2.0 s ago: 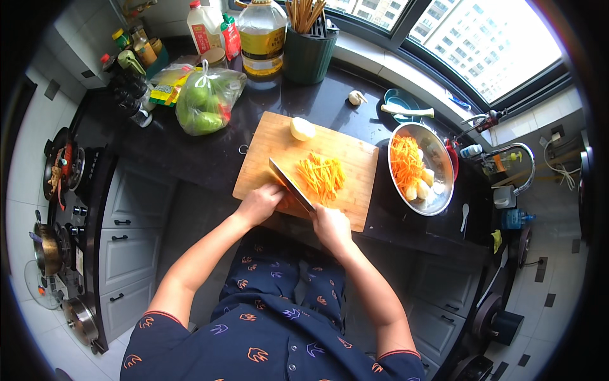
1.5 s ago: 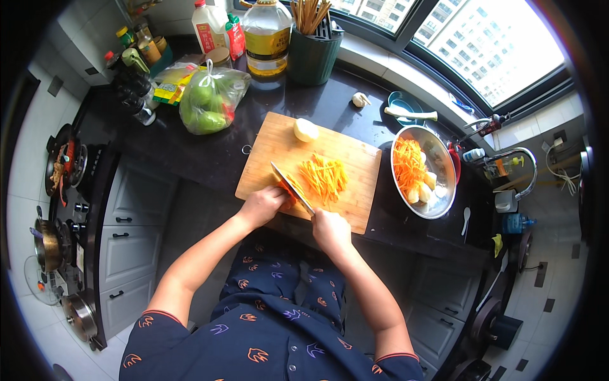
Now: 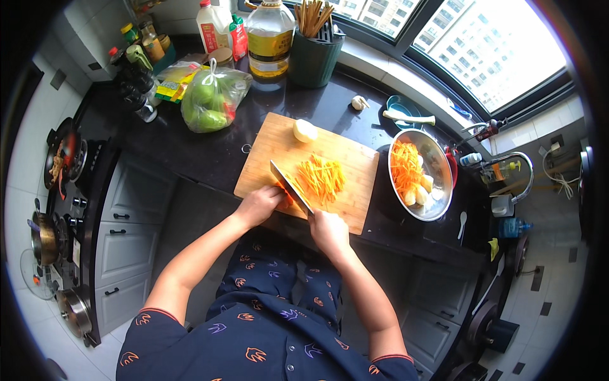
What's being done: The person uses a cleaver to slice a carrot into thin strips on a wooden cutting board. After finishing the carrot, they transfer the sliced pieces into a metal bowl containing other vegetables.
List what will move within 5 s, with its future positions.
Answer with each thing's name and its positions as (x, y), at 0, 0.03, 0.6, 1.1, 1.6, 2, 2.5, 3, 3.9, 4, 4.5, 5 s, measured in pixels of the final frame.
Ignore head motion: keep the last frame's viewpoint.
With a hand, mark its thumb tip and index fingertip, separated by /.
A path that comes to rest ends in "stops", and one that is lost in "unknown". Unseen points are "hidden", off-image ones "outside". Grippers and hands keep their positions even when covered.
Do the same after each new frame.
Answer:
right hand: (311, 217)/(314, 219) (311, 217)/(314, 219) (308, 213)/(312, 214) (309, 221)/(313, 220) (303, 210)/(309, 211) (307, 218)/(311, 219) (307, 220)/(312, 222) (308, 221)/(312, 223) (305, 220)/(310, 223) (304, 221)/(310, 223) (300, 211)/(305, 208) (302, 220)/(307, 220)

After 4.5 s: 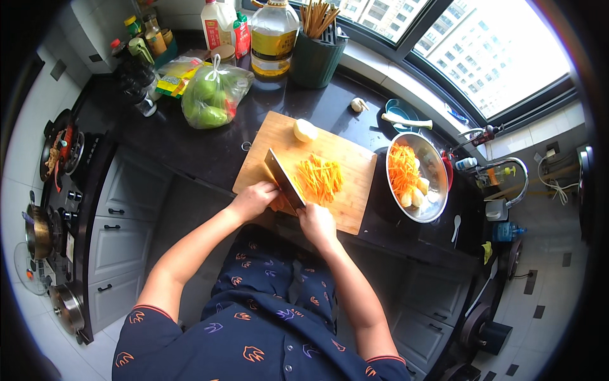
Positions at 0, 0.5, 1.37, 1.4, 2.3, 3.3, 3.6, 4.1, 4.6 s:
right hand: (298, 210)/(303, 208) (300, 219)/(305, 219) (300, 216)/(306, 220) (299, 216)/(305, 220) (303, 222)/(307, 222) (302, 219)/(305, 219) (302, 221)/(306, 223) (299, 212)/(303, 215) (298, 214)/(302, 216)

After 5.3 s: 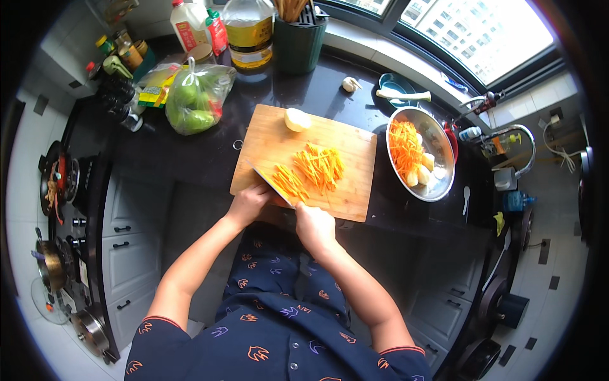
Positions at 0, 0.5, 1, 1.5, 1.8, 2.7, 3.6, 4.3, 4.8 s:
steel cleaver: (274, 188) (273, 183) (270, 181) (273, 183) (275, 184) (271, 180) (278, 183) (278, 182) (280, 177)

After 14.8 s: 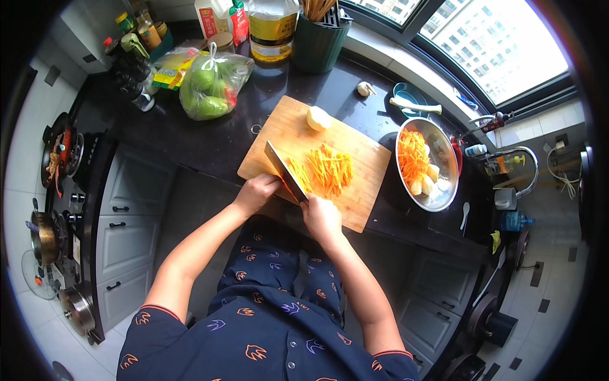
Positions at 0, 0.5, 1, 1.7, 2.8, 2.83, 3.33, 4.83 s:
stack of carrot slices: (284, 185) (284, 186) (285, 183) (284, 186) (270, 190) (270, 190) (279, 183) (278, 181)

